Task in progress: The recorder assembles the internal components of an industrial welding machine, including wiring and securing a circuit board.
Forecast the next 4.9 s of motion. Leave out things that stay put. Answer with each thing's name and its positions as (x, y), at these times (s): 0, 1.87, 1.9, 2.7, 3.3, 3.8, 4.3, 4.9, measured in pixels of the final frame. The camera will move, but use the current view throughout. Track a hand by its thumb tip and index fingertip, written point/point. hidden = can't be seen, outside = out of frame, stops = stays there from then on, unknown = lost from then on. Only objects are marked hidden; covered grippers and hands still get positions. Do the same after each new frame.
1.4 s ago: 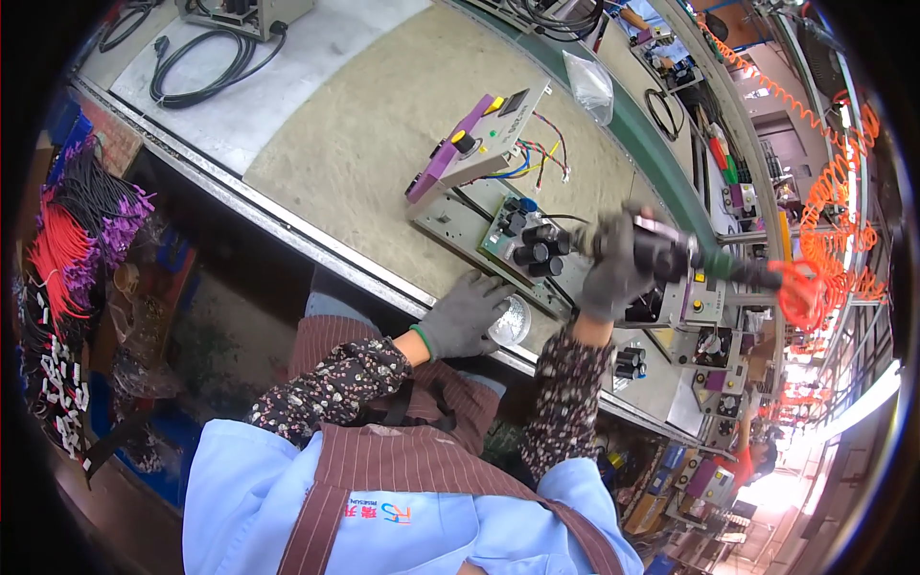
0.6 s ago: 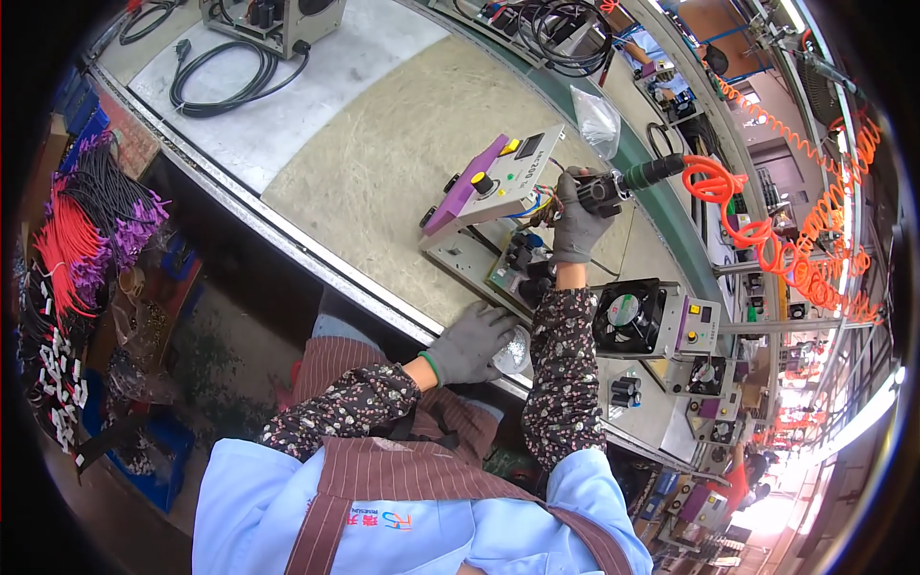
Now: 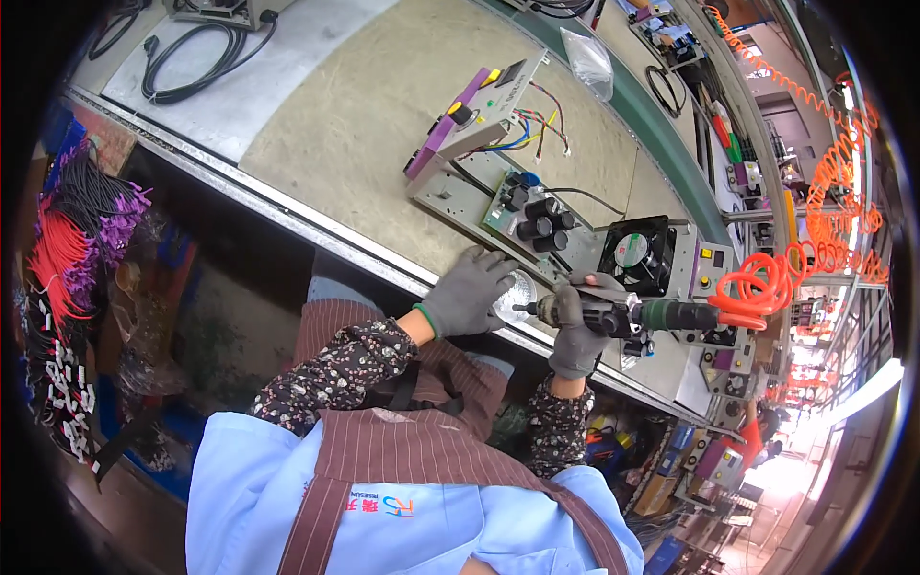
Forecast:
black and green pneumatic screwdriver: (621, 315) (588, 183) (588, 182) (624, 305) (598, 297) (584, 322) (681, 272) (642, 197)
right hand: (564, 288)/(595, 275) (532, 167)/(558, 156) (532, 166)/(557, 156) (570, 280)/(603, 269) (547, 275)/(578, 263) (531, 301)/(559, 288) (634, 231)/(664, 230) (611, 173)/(632, 170)

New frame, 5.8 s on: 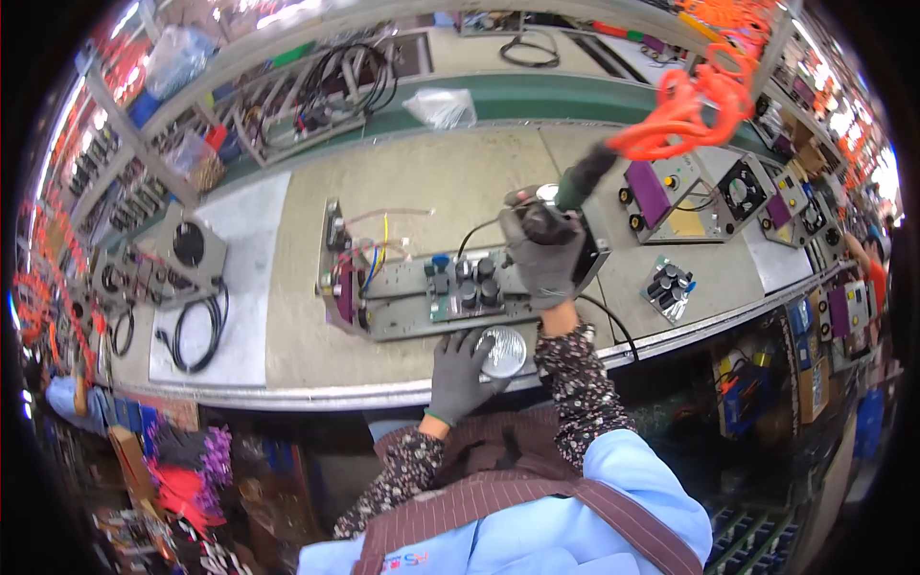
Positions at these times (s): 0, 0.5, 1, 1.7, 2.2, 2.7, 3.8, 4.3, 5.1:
black and green pneumatic screwdriver: (553, 216) (532, 325) (515, 332) (570, 299) (514, 179) (506, 185) (533, 186) (505, 178) (721, 239)
right hand: (502, 215)/(516, 199) (497, 331)/(509, 305) (486, 343)/(494, 319) (513, 307)/(521, 280) (483, 192)/(494, 176) (476, 202)/(483, 186) (491, 188)/(501, 172) (473, 192)/(481, 184) (619, 233)/(647, 195)

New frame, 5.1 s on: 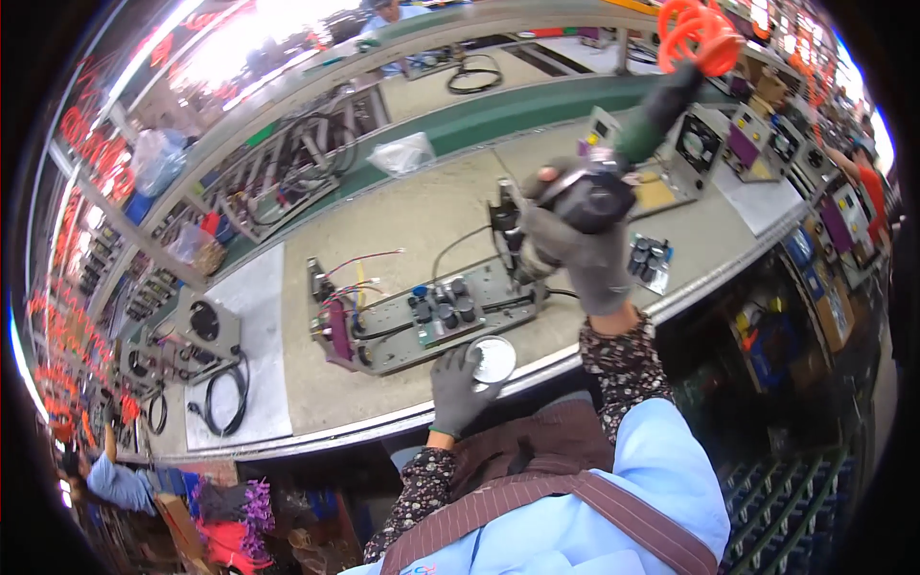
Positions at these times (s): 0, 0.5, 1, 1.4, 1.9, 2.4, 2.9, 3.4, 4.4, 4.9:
black and green pneumatic screwdriver: (601, 190) (720, 280) (715, 297) (706, 304) stops
small round dish of screws: (492, 359) (491, 359) (492, 359) (491, 359) (485, 358) (486, 356) (487, 356) (492, 361) (584, 230) (583, 240)
left hand: (497, 383)/(478, 352) (496, 384)/(476, 348) (501, 379)/(468, 346) (475, 377)/(450, 352) (498, 378)/(476, 353) (506, 375)/(491, 353) (508, 377)/(495, 351) (497, 381)/(485, 360) (493, 395)/(471, 370) (493, 394)/(472, 369)
right hand: (533, 221)/(550, 179) (698, 276)/(707, 276) (694, 297)/(705, 294) (648, 321)/(672, 305) (490, 378)/(504, 333) (497, 369)/(505, 330) (498, 369)/(506, 330) (495, 380)/(511, 329) (581, 240)/(607, 207) (590, 295)/(588, 289)

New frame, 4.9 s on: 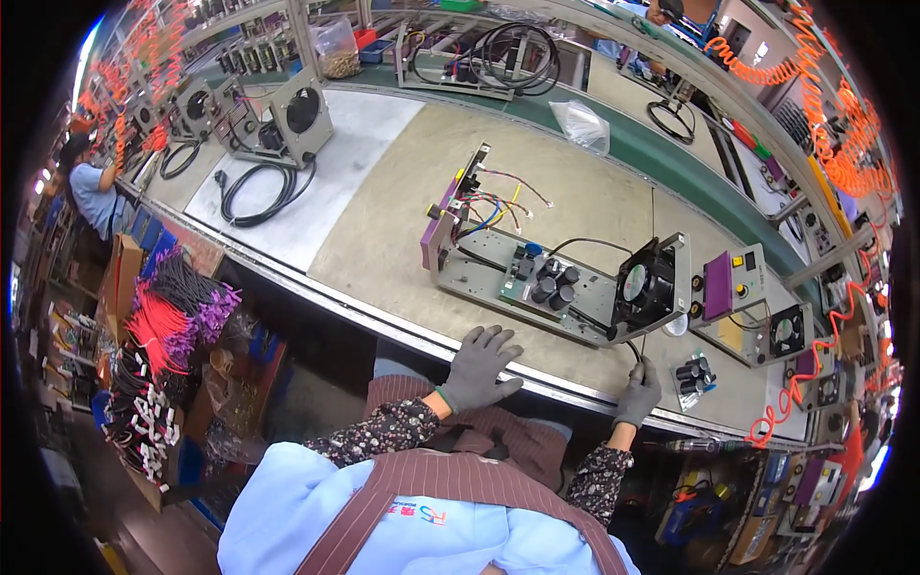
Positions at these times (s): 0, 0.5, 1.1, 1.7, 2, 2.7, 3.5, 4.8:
left hand: (518, 380)/(519, 346) (491, 345)/(486, 325) (191, 278)/(190, 279) (178, 275)/(177, 282) (147, 272)/(151, 277) (149, 313)/(149, 314) (157, 316)/(160, 319) (140, 314)/(141, 318)
right hand: (639, 366)/(641, 359) (619, 355)/(644, 349) (557, 349)/(578, 339) (558, 352)/(576, 342) (549, 351)/(568, 339) (552, 351)/(570, 340) (556, 352)/(574, 341) (549, 352)/(565, 342)

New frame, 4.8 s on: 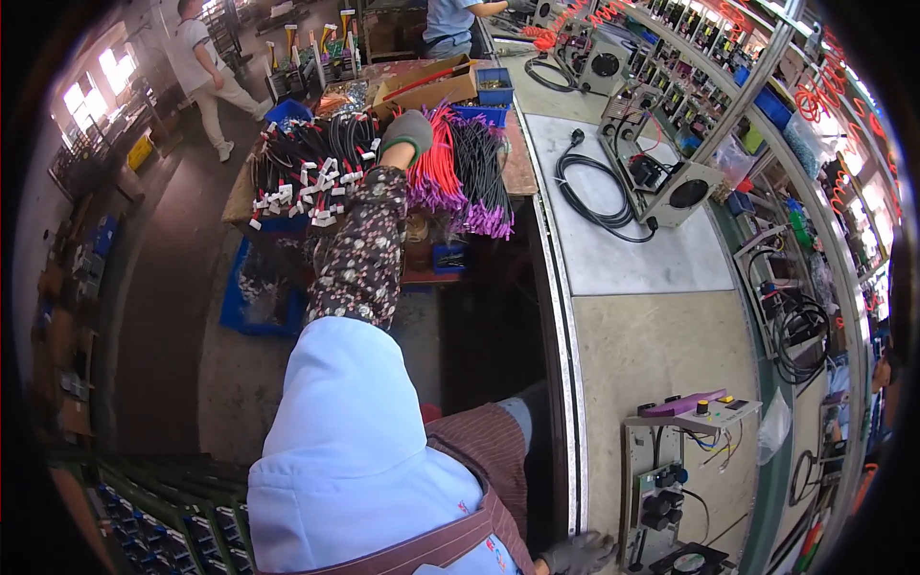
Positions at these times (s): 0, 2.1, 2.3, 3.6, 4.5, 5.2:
black wire with purple terminals: hidden hidden hidden (616, 462) (611, 440) (628, 441)
red wire with purple terminals: hidden hidden (276, 108) (622, 474) (619, 438) (617, 444)
black sleeved cable with white connectors: hidden (331, 157) (318, 105) (619, 527) (681, 544) (681, 551)
left hand: (421, 125)/(415, 127) (342, 158)/(338, 161) (299, 107)/(302, 119) (618, 488)/(603, 497) (604, 449)/(605, 456) (603, 453)/(604, 459)
right hand: (600, 532)/(613, 538) (597, 533)/(610, 538) (605, 527)/(621, 532) (607, 512)/(625, 501) (652, 501)/(658, 504) (652, 501)/(656, 505)

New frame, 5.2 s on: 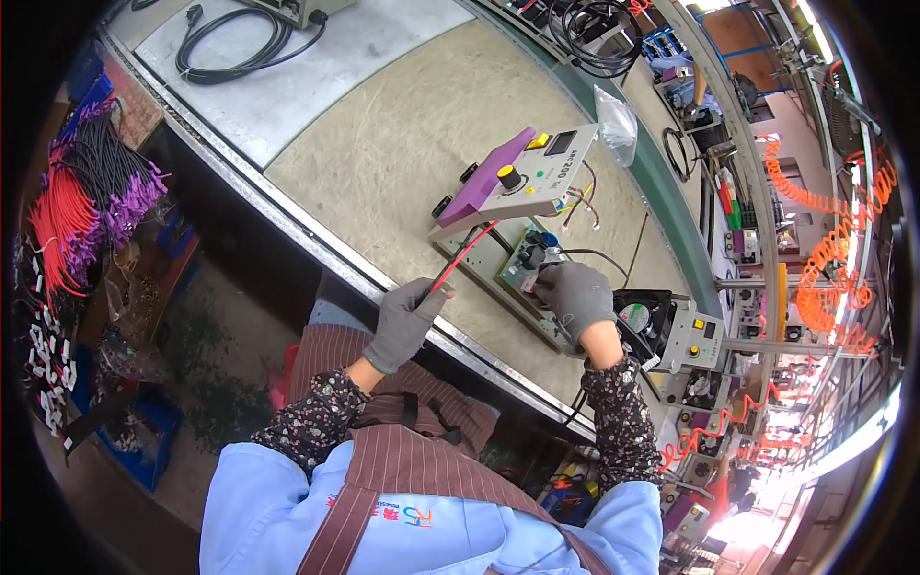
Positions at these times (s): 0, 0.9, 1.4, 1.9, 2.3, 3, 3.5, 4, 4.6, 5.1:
black wire with purple terminals: (457, 256) (463, 272) (463, 276) (462, 273) (459, 271) (455, 258) (471, 282) (431, 266) (437, 271) (437, 273)
red wire with purple terminals: (448, 269) (450, 277) (451, 281) (451, 277) (448, 276) (463, 252) (483, 287) (688, 225) (619, 272) (616, 272)
black sleeved cable with white connectors: (615, 319) (607, 319) (600, 324) (604, 313) (606, 307) (608, 310) (643, 331) stops
left hand: (441, 291)/(448, 292) (443, 297)/(447, 297) (445, 299)/(446, 296) (445, 298)/(446, 295) (444, 294)/(444, 290) (438, 284)/(447, 288) (459, 317)/(467, 322) (433, 295)/(442, 297) stops
right hand: (540, 288)/(548, 286) (538, 291)/(545, 287) (540, 296)/(543, 300) (537, 296)/(542, 294) (542, 291)/(547, 287) (540, 277)/(539, 276) (506, 260)/(503, 256) (678, 231)/(669, 222) (550, 240)/(560, 238) (548, 240)/(556, 241)

